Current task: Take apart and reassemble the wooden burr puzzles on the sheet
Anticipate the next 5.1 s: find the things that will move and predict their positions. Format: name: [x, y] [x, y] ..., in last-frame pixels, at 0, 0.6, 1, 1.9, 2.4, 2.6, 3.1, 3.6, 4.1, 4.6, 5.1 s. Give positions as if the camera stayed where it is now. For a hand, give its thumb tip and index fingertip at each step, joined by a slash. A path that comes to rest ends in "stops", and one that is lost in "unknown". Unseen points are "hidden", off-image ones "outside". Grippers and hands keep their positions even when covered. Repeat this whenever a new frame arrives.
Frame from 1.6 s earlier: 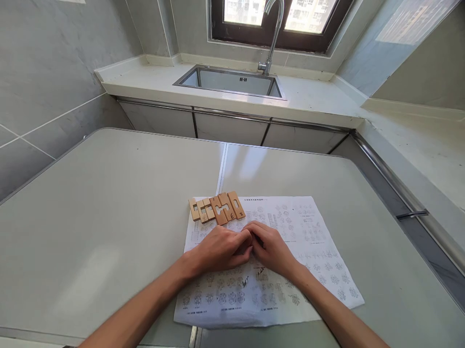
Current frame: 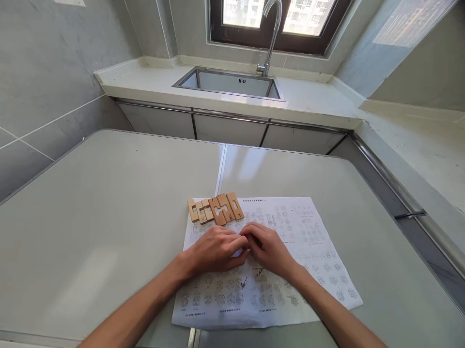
notched wooden block (first): [193, 211] [194, 207] [195, 204] [234, 237] [259, 258] [259, 254] [259, 251] [257, 250] [255, 243] stops
notched wooden block (second): [201, 213] [201, 213] [200, 205] [266, 268] [268, 261] [266, 262] [266, 262] [266, 262] [266, 262] [266, 262] [273, 273]
notched wooden block (third): [208, 210] [207, 207] [207, 205] [286, 276] [284, 272] [286, 271] [270, 267] [271, 261] [284, 258] [278, 258] [278, 258]
left hand: [244, 246]/[238, 253] [223, 217]/[218, 199] [216, 210]/[207, 195] [288, 297]/[289, 259] [261, 278]/[269, 245] [267, 287]/[267, 242] [264, 278]/[269, 242] [262, 274]/[264, 237] [264, 268]/[259, 229] [265, 268]/[260, 228] [263, 265]/[258, 226]
right hand: [248, 236]/[242, 243] [249, 235]/[241, 242] [250, 234]/[242, 241] [293, 264]/[286, 255] [275, 282]/[280, 250] [277, 281]/[282, 253] [263, 286]/[271, 252] [264, 274]/[273, 249] [283, 270]/[292, 246] [276, 269]/[266, 251] [275, 282]/[271, 281]

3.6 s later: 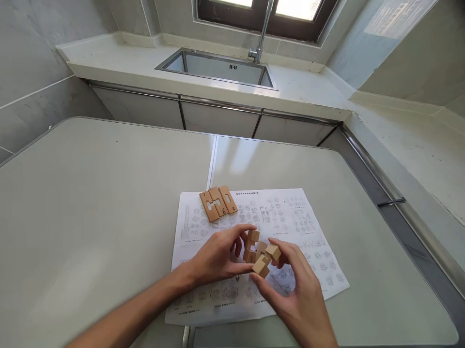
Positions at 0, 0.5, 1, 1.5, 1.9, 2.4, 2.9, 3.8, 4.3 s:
notched wooden block (first): [251, 246] [248, 239] [248, 240] [246, 237] [248, 240] [251, 248] [252, 255] [250, 252] [242, 238]
notched wooden block (second): [260, 249] [260, 249] [260, 249] [267, 269] [281, 258] [268, 252] [262, 257] [254, 246] [245, 229]
notched wooden block (third): [267, 260] [280, 254] stops
left hand: [255, 269]/[257, 232] [257, 263]/[252, 224] [259, 263]/[253, 223] [257, 260]/[251, 221] [258, 262]/[253, 222] [261, 275]/[259, 232] [263, 283]/[262, 238] [262, 279]/[260, 239] [242, 228]/[246, 222]
right hand: [258, 269]/[267, 243] [276, 264]/[284, 238] [269, 262]/[259, 245] [269, 277]/[265, 276] [288, 259]/[266, 253] [282, 257]/[267, 242] [272, 270]/[269, 254] [266, 255]/[261, 246] [249, 234]/[248, 221]

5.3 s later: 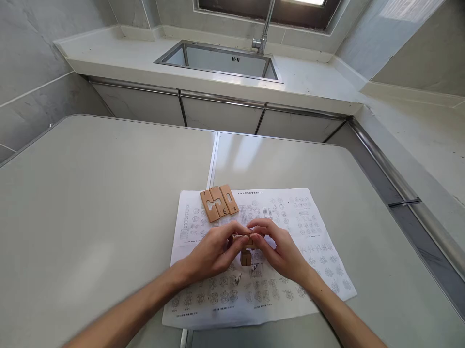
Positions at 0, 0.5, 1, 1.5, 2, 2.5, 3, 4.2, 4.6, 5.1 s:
notched wooden block (first): [246, 253] [244, 249] [245, 248] [248, 245] [248, 241] [248, 239] [248, 243] [261, 280] [254, 264] [242, 236]
notched wooden block (second): [248, 242] [246, 241] [247, 240] [246, 234] [248, 232] [248, 232] [249, 234] [263, 267] [255, 252] [241, 228]
notched wooden block (third): [281, 255] [281, 255] [281, 255] [281, 255] [281, 255] [278, 247] [290, 256] [266, 244] [258, 229] [267, 219]
left hand: [248, 239]/[252, 242] [246, 230]/[247, 236] [247, 231]/[247, 236] [259, 263]/[254, 228] [258, 263]/[252, 225] [258, 261]/[251, 225] [258, 267]/[254, 227] [269, 310]/[270, 258] [260, 283]/[263, 241] [255, 260]/[247, 218]
right hand: [252, 235]/[247, 229] [251, 237]/[246, 226] [252, 235]/[245, 223] [254, 229]/[248, 221] [288, 209]/[270, 216] [285, 202]/[277, 213] [279, 201]/[275, 213] [269, 215]/[253, 218] [259, 234]/[245, 218] [273, 220]/[256, 212]

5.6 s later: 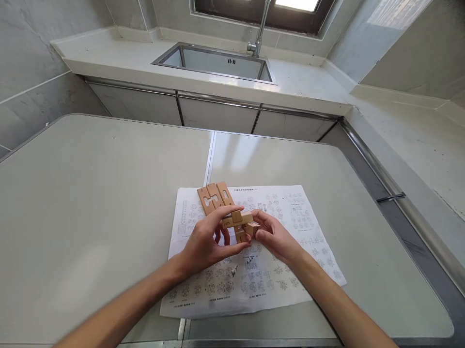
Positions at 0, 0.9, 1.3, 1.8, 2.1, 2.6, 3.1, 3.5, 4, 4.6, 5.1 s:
notched wooden block (first): [239, 227] [242, 231] [243, 233] [251, 220] [279, 195] [299, 192] stops
notched wooden block (second): [237, 220] [237, 225] [238, 233] [247, 218] [282, 191] [301, 194] stops
notched wooden block (third): [251, 230] [245, 233] [245, 238] [257, 220] [281, 198] [300, 196] stops
flat wooden slat with side notch (first): [205, 201] [205, 201] [205, 201] [205, 201] [205, 201] hidden hidden hidden [219, 213] [225, 218] [228, 218]
flat wooden slat with side notch (second): [216, 195] [216, 195] [216, 195] [216, 195] [216, 195] [216, 195] [216, 195] [219, 200] [229, 211] [238, 223] [239, 225]
flat wooden slat with closed slot: [226, 194] [226, 194] [226, 194] [226, 194] [226, 194] [226, 194] [226, 194] [228, 199] [239, 211] [250, 224] [251, 226]
left hand: [246, 244]/[243, 211] [251, 252]/[247, 215] [252, 255]/[249, 219] [243, 237]/[241, 206] [229, 216]/[229, 198] [226, 214]/[225, 193] [227, 215]/[226, 194] [227, 216]/[229, 196] [234, 229]/[242, 210] [230, 219]/[236, 207] [224, 214]/[217, 222]
right hand: [256, 234]/[244, 222] [250, 228]/[241, 221] [250, 229]/[254, 244] [260, 211]/[262, 240] [283, 196]/[285, 205] [301, 195]/[301, 195] [283, 197]/[287, 202] [278, 200]/[282, 202] [276, 201]/[281, 203] [265, 206]/[269, 213] [244, 239]/[246, 205]

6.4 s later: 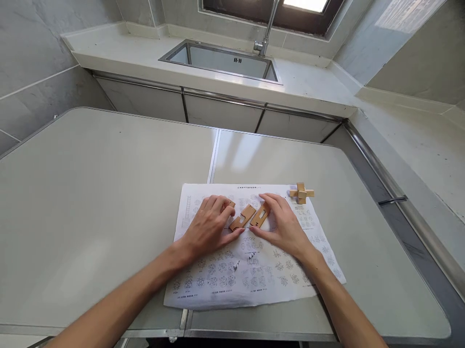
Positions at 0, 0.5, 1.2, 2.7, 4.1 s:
flat wooden slat with side notch (second): [243, 217] [243, 217] [246, 212] [254, 219] [253, 219]
flat wooden slat with closed slot: [260, 216] [261, 215] [265, 207] [273, 209] [266, 213]
left hand: [240, 228]/[233, 219] [239, 227]/[233, 222] [237, 211]/[231, 223] [244, 217]/[247, 229] [245, 216]/[248, 229]
right hand: [253, 225]/[257, 195] [254, 222]/[259, 195] [263, 213]/[264, 196] [286, 221]/[270, 190] [271, 234]/[268, 197]

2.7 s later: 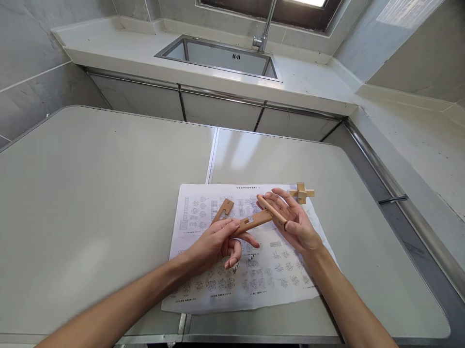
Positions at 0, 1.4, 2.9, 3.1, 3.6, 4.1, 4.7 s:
flat wooden slat with closed slot: [272, 211] [266, 216] [264, 218] [263, 217] [261, 218] [260, 219] [258, 223]
right hand: [286, 224]/[270, 191] [271, 237]/[267, 199] [272, 240]/[261, 201] [271, 240]/[262, 201] [270, 240]/[257, 205] [267, 243]/[259, 204] [265, 245]/[256, 207]

